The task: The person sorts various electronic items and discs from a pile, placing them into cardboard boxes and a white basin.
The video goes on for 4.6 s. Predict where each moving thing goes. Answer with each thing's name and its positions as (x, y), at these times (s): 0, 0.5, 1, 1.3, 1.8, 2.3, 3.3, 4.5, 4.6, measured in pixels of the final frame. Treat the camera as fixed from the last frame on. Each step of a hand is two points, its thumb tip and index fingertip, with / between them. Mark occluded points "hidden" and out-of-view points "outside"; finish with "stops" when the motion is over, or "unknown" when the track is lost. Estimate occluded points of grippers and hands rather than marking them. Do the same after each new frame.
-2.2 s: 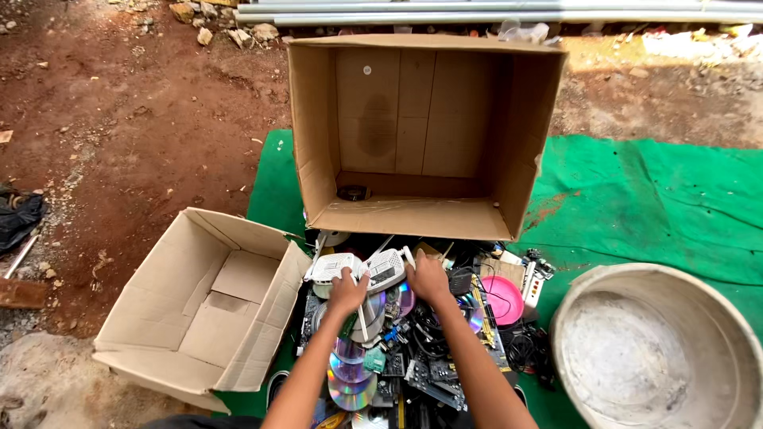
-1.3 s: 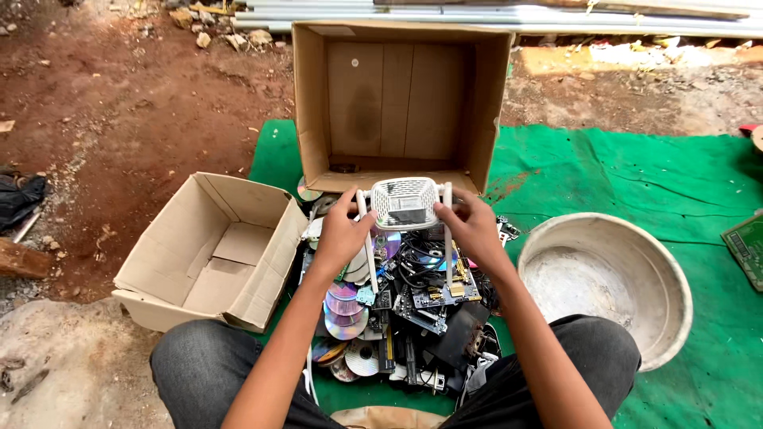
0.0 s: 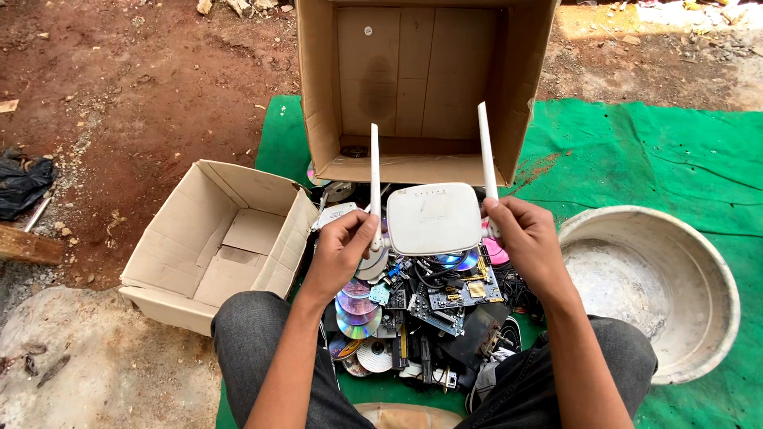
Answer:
white router with two antennas: (433, 218) (415, 224) (421, 221) (399, 217) (386, 194) (272, 203) (262, 290) hidden hidden
left hand: (375, 218)/(382, 237) (355, 226)/(365, 221) (376, 225)/(382, 217) (347, 209)/(356, 202) (346, 187)/(349, 171) (239, 224)/(223, 201) (245, 308)/(252, 311) (323, 233)/(337, 231) (365, 247)/(376, 245)
right hand: (490, 201)/(478, 221) (467, 219)/(463, 240) (466, 214)/(461, 237) (459, 215)/(443, 235) (438, 206)/(442, 175) (306, 188)/(300, 162) (259, 271)/(256, 275) (343, 246)/(332, 244) (371, 252)/(359, 248)

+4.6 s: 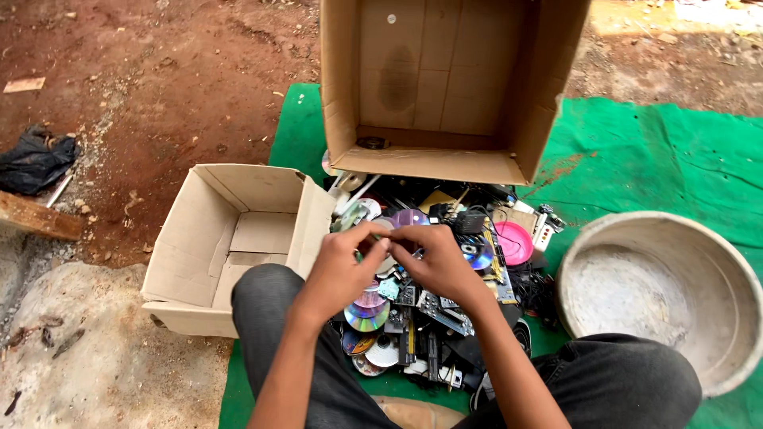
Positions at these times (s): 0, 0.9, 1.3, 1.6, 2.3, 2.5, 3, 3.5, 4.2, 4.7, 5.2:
white two-antenna router with red scribble: (357, 206) (357, 206) (356, 210) (352, 208) (391, 218) (418, 211) (443, 192) (436, 200) (443, 215) (426, 201) (440, 205)
left hand: (385, 242)/(396, 240) (373, 266)/(371, 259) (367, 269)/(360, 260) (366, 258)/(361, 250) (385, 240)/(356, 196) (390, 237)/(361, 188) (407, 184)/(388, 152) (370, 190)/(386, 163) (396, 210)/(392, 224) (389, 194)/(379, 178) (423, 240)/(422, 218)
right hand: (390, 246)/(379, 242) (349, 200)/(344, 199) (358, 218)/(353, 219) (373, 213)/(373, 217) (477, 216)/(455, 219) (502, 211)/(474, 209) (506, 214)/(505, 184) (471, 228)/(469, 214) (492, 208)/(482, 222) (484, 209)/(473, 196) (482, 208)/(500, 166)

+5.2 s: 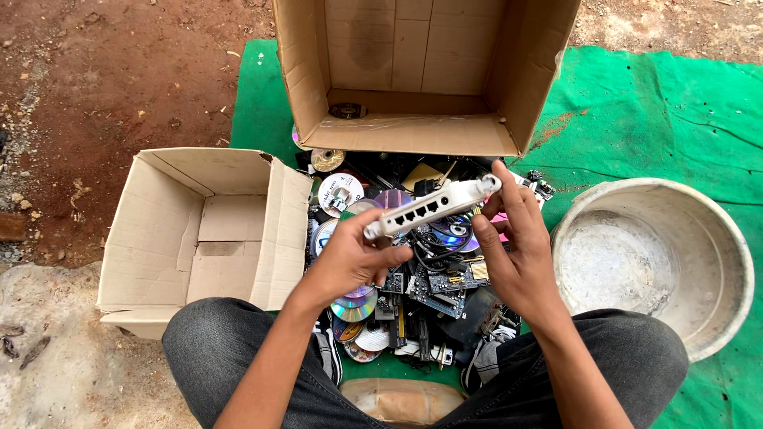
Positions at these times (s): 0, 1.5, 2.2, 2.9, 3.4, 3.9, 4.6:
white two-antenna router with red scribble: (429, 209) (385, 199) (206, 222) (243, 271) stops
left hand: (411, 252)/(408, 219) (327, 194)/(334, 167) (154, 237)/(155, 221) (221, 302)/(227, 298) (220, 254)/(231, 251) (399, 264)/(402, 246) (391, 201)/(385, 192)
right hand: (480, 215)/(501, 164) (448, 213)/(443, 185) (236, 188)/(244, 181) (264, 245)/(263, 247) (240, 236)/(247, 237) (417, 234)/(408, 229) (417, 206)/(416, 197)

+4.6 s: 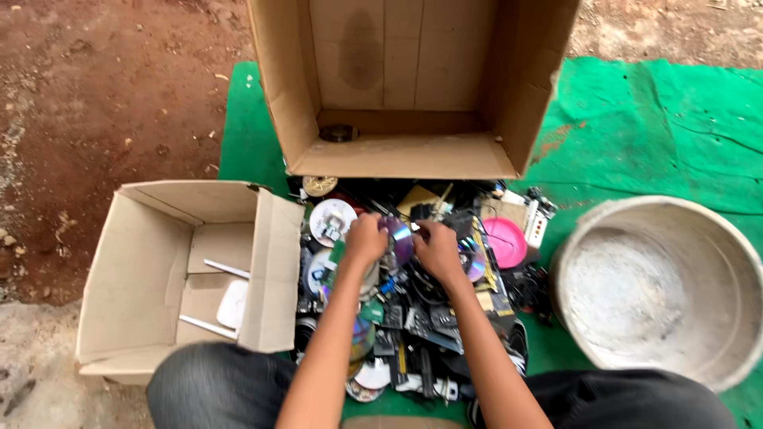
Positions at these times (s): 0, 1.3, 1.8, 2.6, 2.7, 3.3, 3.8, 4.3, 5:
white DVD-R disc with purple underside: (397, 241) (435, 313) (464, 320) (416, 280) (411, 277) (439, 249) (421, 167) (400, 121) (400, 121)
left hand: (387, 229)/(382, 218) (384, 346)/(356, 293) (403, 342)/(389, 287) (372, 281)/(367, 263) (366, 273)/(362, 254) (417, 294)/(396, 223) (398, 189)/(392, 163) (388, 161)/(384, 150) (395, 214)/(406, 208)
right hand: (415, 235)/(414, 225) (481, 369)/(478, 363) (542, 322)/(553, 278) (463, 278)/(463, 246) (460, 277)/(457, 244) (487, 273)/(488, 231) (448, 178)/(450, 164) (431, 155)/(435, 151) (427, 222)/(421, 216)

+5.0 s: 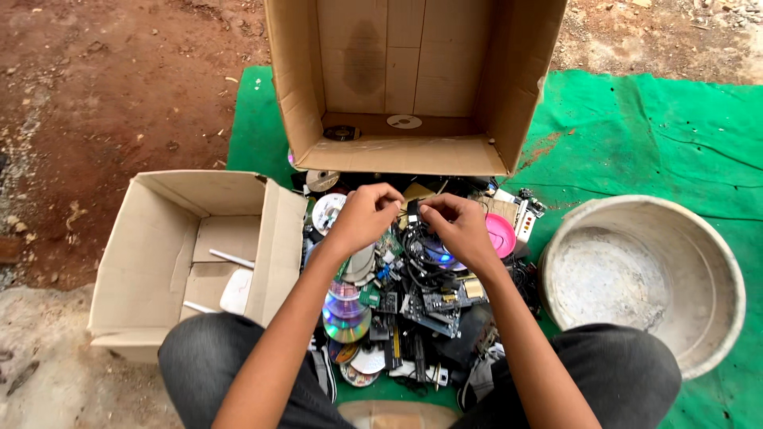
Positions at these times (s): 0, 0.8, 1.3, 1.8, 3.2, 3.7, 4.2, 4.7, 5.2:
white CD-R disc with handwriting and orange logo: (329, 213) (329, 213) (333, 220) (349, 202) (451, 247) (426, 254) (425, 232) (407, 175) (407, 158)
left hand: (394, 202)/(404, 198) (354, 251)/(350, 249) (314, 229)/(317, 226) (315, 201)/(323, 199) (457, 312)/(436, 192) (416, 303)/(399, 207) (413, 279)/(391, 202) (398, 200)/(378, 164) (399, 164)/(387, 146)
right hand: (423, 211)/(417, 206) (375, 225)/(368, 221) (351, 207)/(350, 204) (370, 190)/(367, 182) (442, 304)/(493, 198) (439, 304)/(458, 210) (444, 276)/(457, 203) (417, 206)/(431, 163) (413, 169)/(416, 147)

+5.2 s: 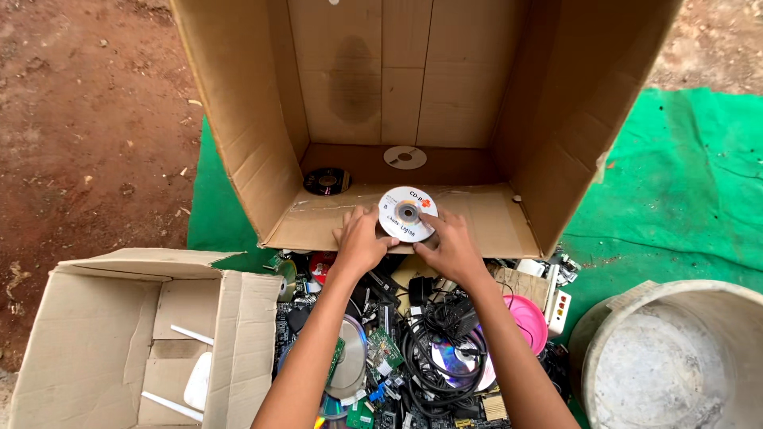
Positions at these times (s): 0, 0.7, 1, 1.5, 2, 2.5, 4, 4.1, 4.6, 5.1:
white CD-R disc with handwriting and orange logo: (408, 213) (399, 162) stops
green circuit board with white sticker: (336, 354) (336, 354) (332, 352) (326, 350) (321, 348) (330, 346) outside outside outside (654, 422)
left hand: (397, 242)/(382, 212) (383, 287)/(386, 277) (370, 385)/(376, 364) (320, 421)/(328, 399) (320, 388)/(299, 357) (333, 378)/(306, 347) outside/(476, 417) outside/(486, 417) outside/(526, 398) outside/(636, 373)
right hand: (415, 249)/(419, 215) (421, 290)/(420, 275) (417, 382)/(410, 363) outside/(373, 421) (325, 342)/(319, 326) (325, 341)/(325, 330) outside outside outside outside

